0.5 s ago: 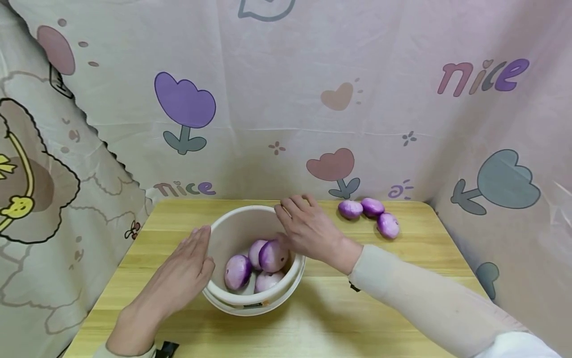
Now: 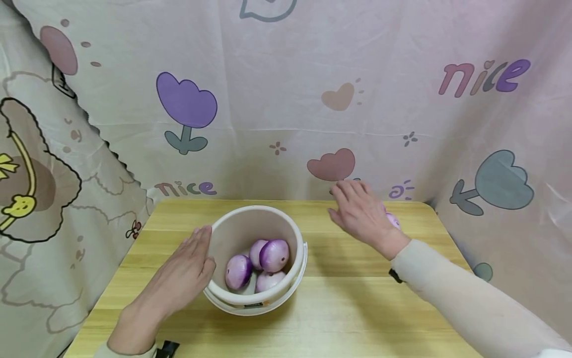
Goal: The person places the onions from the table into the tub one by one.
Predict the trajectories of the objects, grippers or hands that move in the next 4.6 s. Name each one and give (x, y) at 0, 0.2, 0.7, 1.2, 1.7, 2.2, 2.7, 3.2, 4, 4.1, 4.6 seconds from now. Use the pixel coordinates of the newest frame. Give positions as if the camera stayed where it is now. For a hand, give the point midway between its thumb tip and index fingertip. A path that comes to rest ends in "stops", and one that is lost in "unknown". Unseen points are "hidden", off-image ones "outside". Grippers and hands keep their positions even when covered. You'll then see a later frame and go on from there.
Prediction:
purple onion: (390, 225) (390, 225) (390, 225) (388, 227) (384, 230) (382, 229) (375, 224) (360, 220) (318, 200) (307, 199) (265, 213)
right hand: (328, 199) (349, 198) (376, 212) (386, 221) (382, 230) (380, 229) (371, 224) (360, 221) (314, 201) (304, 199) (259, 213)

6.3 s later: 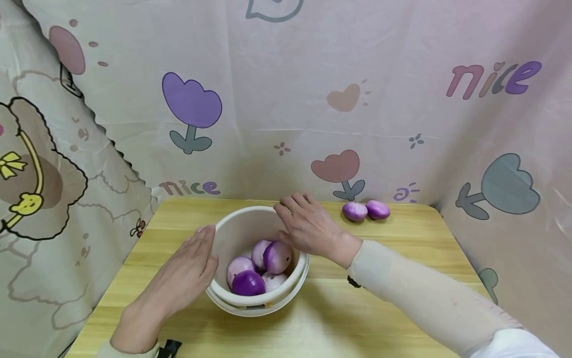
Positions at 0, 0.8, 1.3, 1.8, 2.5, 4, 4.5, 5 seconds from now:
purple onion: (355, 211) (355, 211) (355, 211) (351, 213) (345, 208) (285, 197) (265, 218) (263, 221)
right hand: (271, 221) (325, 203) (344, 206) (347, 213) (341, 210) (288, 201) (263, 223) (262, 226)

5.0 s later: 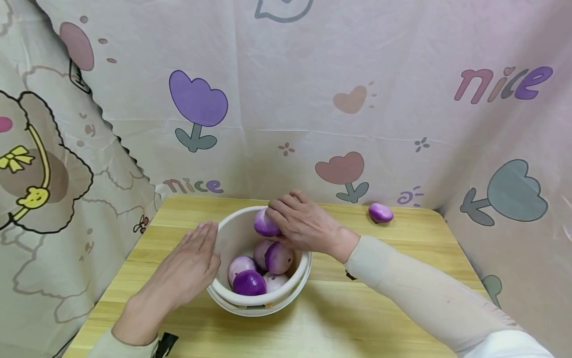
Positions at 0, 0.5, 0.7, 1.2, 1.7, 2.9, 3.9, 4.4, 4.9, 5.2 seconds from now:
purple onion: (268, 222) (255, 243) stops
right hand: (265, 226) (268, 224) (269, 224) (269, 223) (279, 216) (345, 199) (370, 206) (374, 213) stops

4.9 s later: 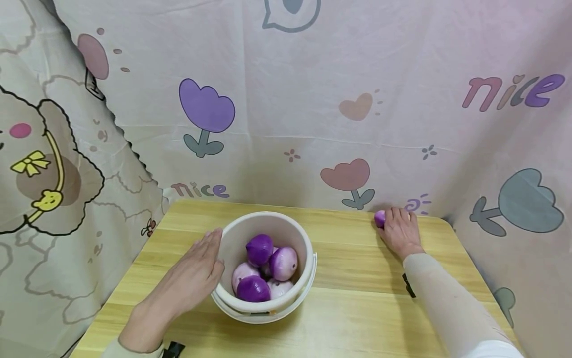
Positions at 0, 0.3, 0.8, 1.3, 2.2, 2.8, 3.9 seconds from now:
purple onion: (386, 220) (384, 219) (371, 216) (342, 206) (266, 249) (263, 267) (283, 280)
right hand: (381, 221) (379, 222) (365, 219) (337, 209) (265, 251) (261, 254) unknown

